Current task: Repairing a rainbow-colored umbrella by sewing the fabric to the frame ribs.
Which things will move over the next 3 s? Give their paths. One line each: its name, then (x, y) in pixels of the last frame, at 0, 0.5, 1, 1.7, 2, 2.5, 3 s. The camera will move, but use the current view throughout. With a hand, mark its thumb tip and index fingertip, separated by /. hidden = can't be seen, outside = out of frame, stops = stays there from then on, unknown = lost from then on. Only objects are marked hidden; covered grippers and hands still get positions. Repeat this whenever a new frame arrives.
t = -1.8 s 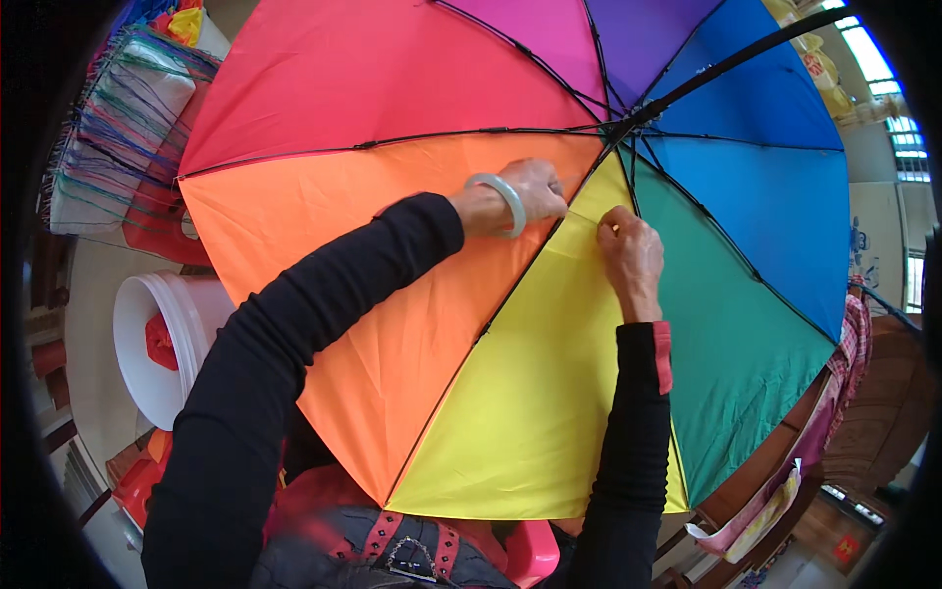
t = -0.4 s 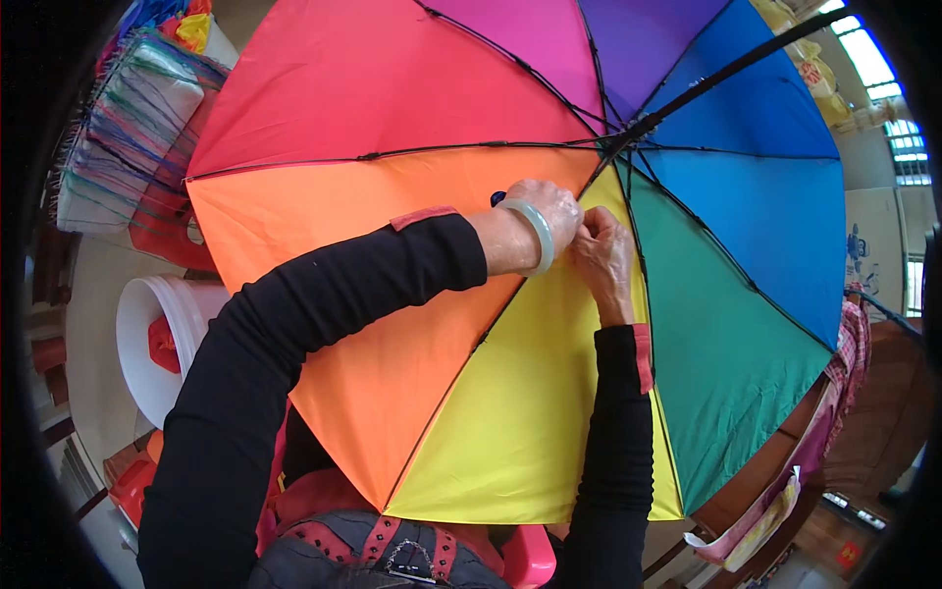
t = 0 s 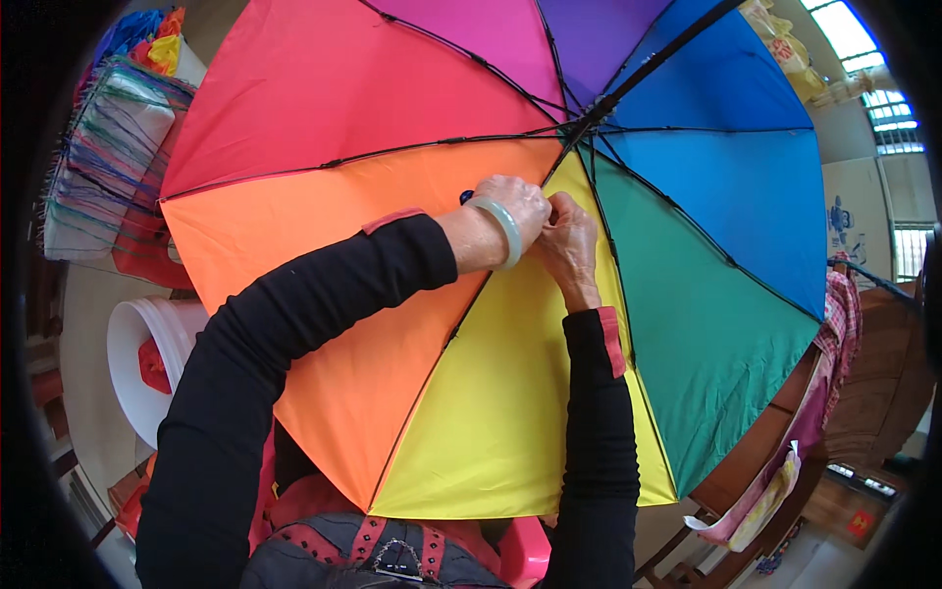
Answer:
small thread snips: (468, 197) (530, 161) (513, 213) (515, 191) (532, 202) (517, 199) (528, 202)
sewing needle with thread: hidden (566, 209) (545, 257) (582, 219) (653, 192) (585, 244) (568, 227)
left hand: (510, 231)/(515, 218) (535, 178)/(525, 192) (553, 246)/(542, 256) (538, 215)/(520, 234) (541, 210)/(519, 212) (494, 198)/(490, 192) (517, 208)/(499, 199)
right hand: (533, 209)/(546, 219) (576, 204)/(566, 188) (566, 254)/(547, 205) (624, 218)/(621, 219) (688, 183)/(682, 183) (611, 211)/(605, 209) (576, 213)/(569, 213)

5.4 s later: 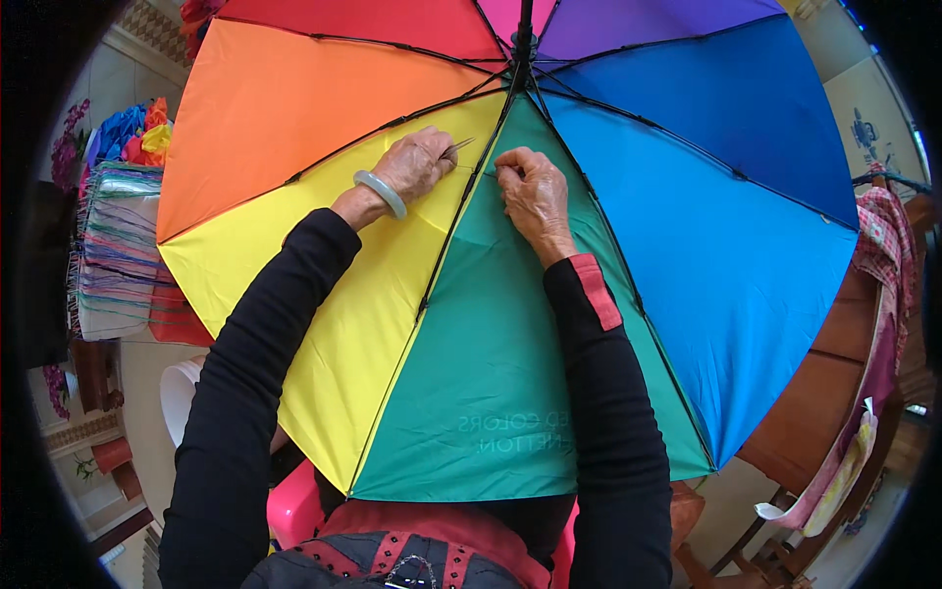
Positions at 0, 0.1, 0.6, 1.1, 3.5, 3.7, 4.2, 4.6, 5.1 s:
small thread snips: (452, 149) (454, 149) (471, 150) (458, 158) (476, 157) (479, 158) (490, 161) (502, 165) (498, 165)
left hand: (444, 161)/(442, 158) (446, 162)/(444, 159) (469, 168)/(467, 158) (477, 185)/(462, 165) (466, 168)/(457, 164) (471, 169)/(460, 165) (473, 173)/(471, 174) (488, 175)/(481, 171) (487, 176)/(482, 172)
right hand: (503, 169)/(502, 168) (504, 169)/(503, 167) (496, 168)/(498, 167) (513, 151)/(516, 157) (500, 185)/(500, 192) unknown

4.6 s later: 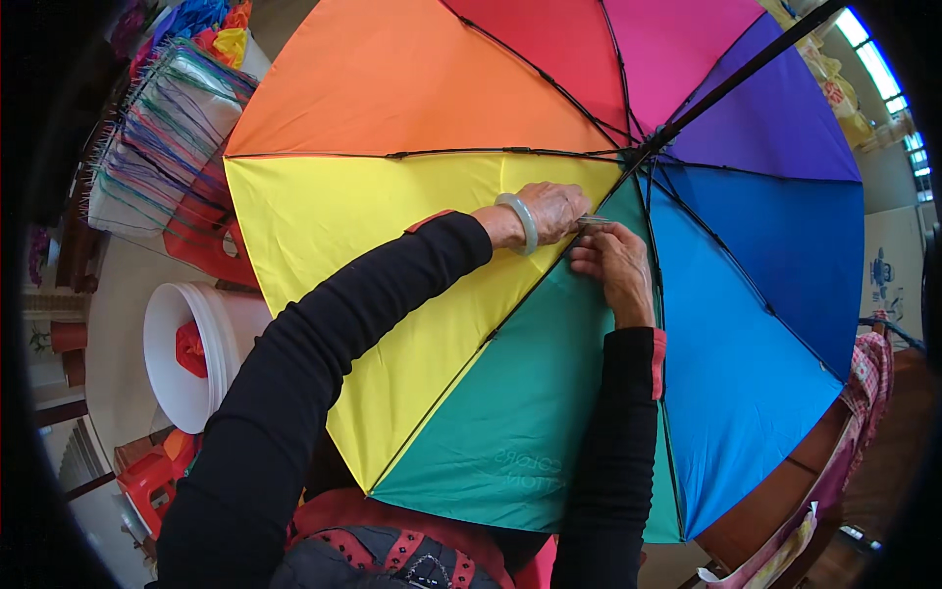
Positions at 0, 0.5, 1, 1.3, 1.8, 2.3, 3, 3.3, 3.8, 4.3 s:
small thread snips: (587, 221) (585, 221) (574, 213) (571, 216) (563, 206) (582, 214) (567, 194) (572, 194) (569, 191) (565, 188)
sewing needle with thread: (580, 233) (583, 236) (584, 229) (587, 235) (593, 236) (600, 231) (577, 236) (579, 236) (573, 234) (570, 230)
left hand: (571, 225)/(566, 218) (573, 227)/(568, 220) (571, 248)/(561, 230) (567, 247)/(561, 226) (562, 240)/(559, 227) (579, 233)/(577, 227) (572, 223)/(555, 226) stops
right hand: (595, 229)/(588, 232) (593, 238)/(589, 242) (607, 227)/(604, 228) (617, 227)/(615, 228) (615, 224)/(608, 228) (619, 225)/(612, 237) (587, 242)/(586, 245) (589, 241)/(588, 242) (582, 240)/(581, 241) (578, 241)/(582, 239)

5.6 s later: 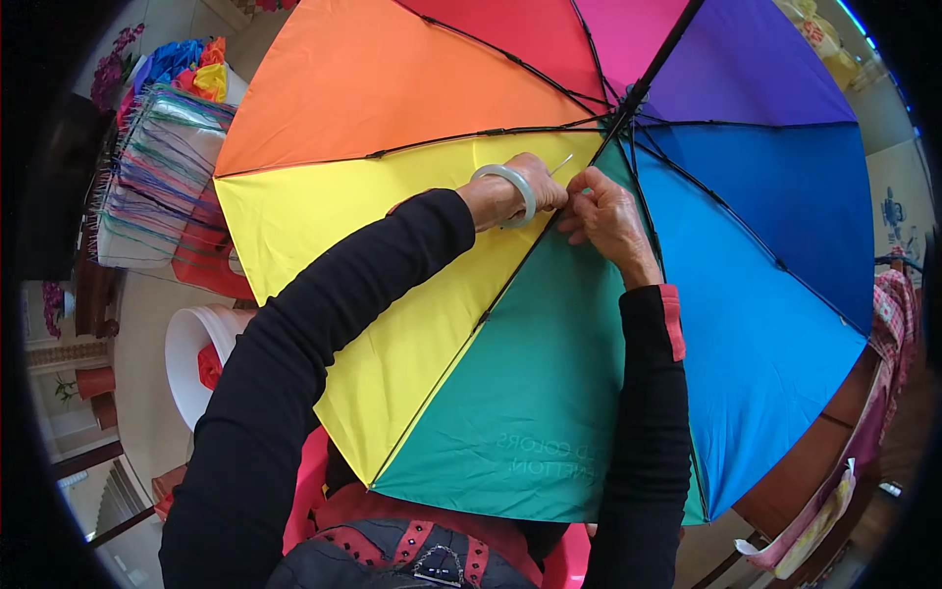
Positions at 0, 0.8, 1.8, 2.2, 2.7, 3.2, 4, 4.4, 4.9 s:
small thread snips: (559, 166) (562, 165) (569, 169) (590, 181) (585, 179) (572, 178) (559, 164) stops
sewing needle with thread: (570, 197) (572, 198) (578, 200) (591, 193) (586, 194) (579, 192) (574, 188) (569, 190) (561, 188)
left hand: (559, 204)/(543, 205) (563, 207)/(548, 206) (566, 208)/(553, 206) (583, 202)/(576, 196) (576, 193)/(569, 186) (571, 191)/(564, 187) (565, 183)/(559, 187) (565, 185)/(554, 188) (553, 185)/(548, 190)
right hand: (575, 196)/(569, 194) (579, 193)/(576, 196) (598, 190)/(596, 192) (599, 189)/(596, 194) (597, 189)/(592, 193) (590, 186)/(585, 188) (569, 190)/(567, 198) stops

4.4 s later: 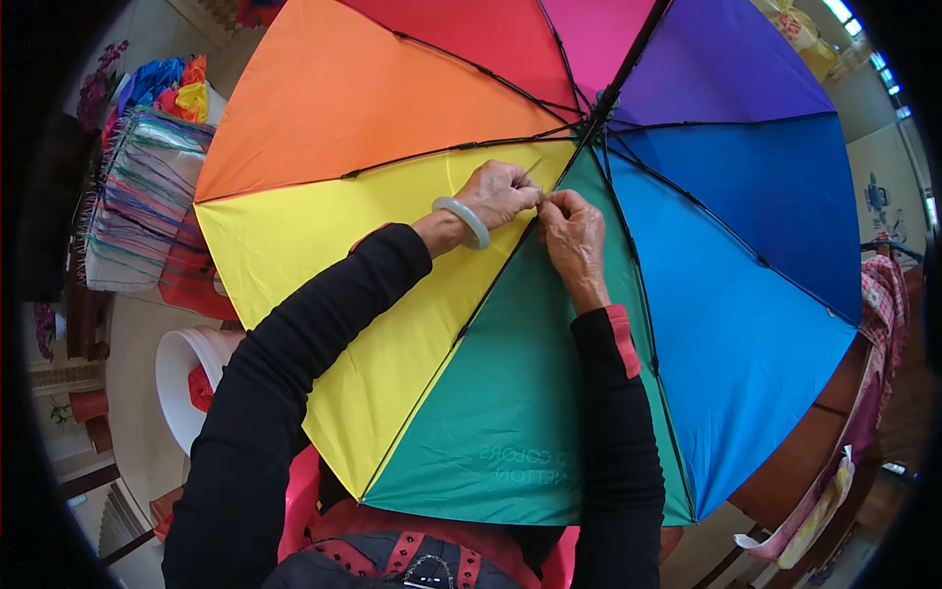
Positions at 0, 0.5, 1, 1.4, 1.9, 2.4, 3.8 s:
small thread snips: (527, 172) (525, 171) (518, 175) (522, 173) (519, 172) (519, 173) (504, 195)
left hand: (538, 195)/(528, 198) (527, 195)/(522, 200) (517, 201)/(515, 201) (528, 198)/(525, 200) (531, 199)/(525, 204) (532, 198)/(527, 201) (507, 221)/(497, 209)

